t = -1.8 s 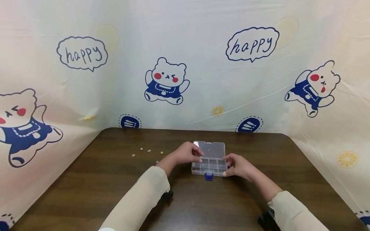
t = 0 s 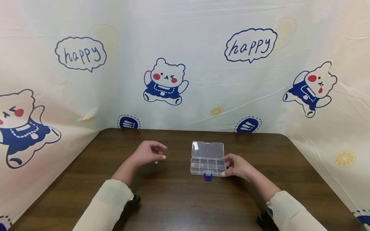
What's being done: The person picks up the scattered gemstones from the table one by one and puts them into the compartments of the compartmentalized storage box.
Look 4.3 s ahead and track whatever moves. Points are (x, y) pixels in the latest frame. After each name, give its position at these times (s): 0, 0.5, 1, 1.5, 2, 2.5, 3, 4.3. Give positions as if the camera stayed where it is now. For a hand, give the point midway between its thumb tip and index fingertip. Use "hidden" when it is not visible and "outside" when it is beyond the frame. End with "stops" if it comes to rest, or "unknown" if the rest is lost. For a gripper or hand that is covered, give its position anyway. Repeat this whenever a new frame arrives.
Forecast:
small pale gemstone: (132, 156) (132, 156) (132, 156) (132, 156) (132, 156) (132, 157) (135, 159) (162, 157)
left hand: (160, 154) (150, 155) (141, 157) (133, 158) (129, 158) (128, 159) (130, 160) (157, 158)

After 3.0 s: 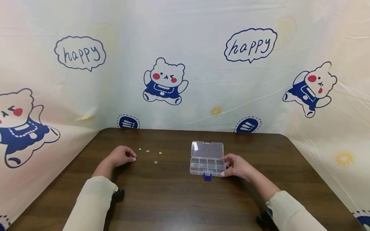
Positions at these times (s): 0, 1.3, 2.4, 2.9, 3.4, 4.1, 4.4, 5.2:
small pale gemstone: (135, 158) (161, 157) (187, 158) (193, 160) (200, 160) (204, 159) (205, 161) (204, 167)
left hand: (129, 160) (156, 158) (183, 159) (189, 160) (196, 161) (200, 160) (200, 162) (199, 169)

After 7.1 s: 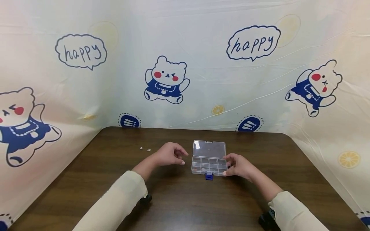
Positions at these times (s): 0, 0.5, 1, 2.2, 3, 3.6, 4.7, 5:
small pale gemstone: hidden hidden hidden (157, 162) (157, 162) (157, 162) (166, 157) (172, 156)
left hand: (180, 160) (173, 160) (164, 159) (145, 156) (152, 163) (151, 163) (161, 157) (167, 157)

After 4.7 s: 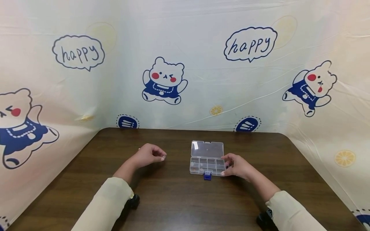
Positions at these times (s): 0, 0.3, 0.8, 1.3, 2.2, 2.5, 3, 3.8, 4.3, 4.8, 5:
small pale gemstone: (164, 157) (170, 157) (180, 156) (188, 156) (200, 157) (204, 158) (209, 159) (211, 161) hidden hidden hidden
left hand: (159, 158) (165, 157) (175, 157) (183, 157) (196, 157) (200, 159) (204, 160) (206, 162) (207, 162) (204, 160) (202, 159)

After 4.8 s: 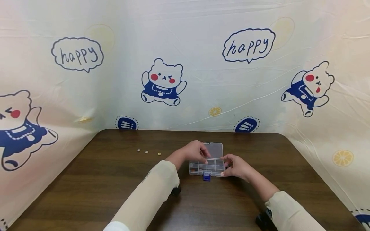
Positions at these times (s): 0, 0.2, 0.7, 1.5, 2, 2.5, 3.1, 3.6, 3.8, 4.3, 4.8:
left hand: (203, 161) (201, 160) (197, 160) (189, 156) (183, 155) (177, 155) (164, 155) (150, 153) (145, 151) (136, 148) (133, 149)

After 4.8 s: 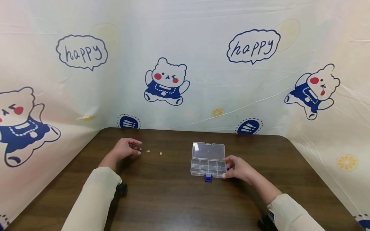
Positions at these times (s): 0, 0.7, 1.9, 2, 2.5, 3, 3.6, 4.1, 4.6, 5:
small white gemstone: (140, 149) (140, 150) (145, 151) (146, 152) (152, 152) (161, 155) (170, 156) (180, 156) (191, 158) (199, 159)
left hand: (135, 149) (135, 151) (139, 152) (140, 153) (147, 153) (155, 155) (165, 156) (174, 157) (185, 158) (195, 160)

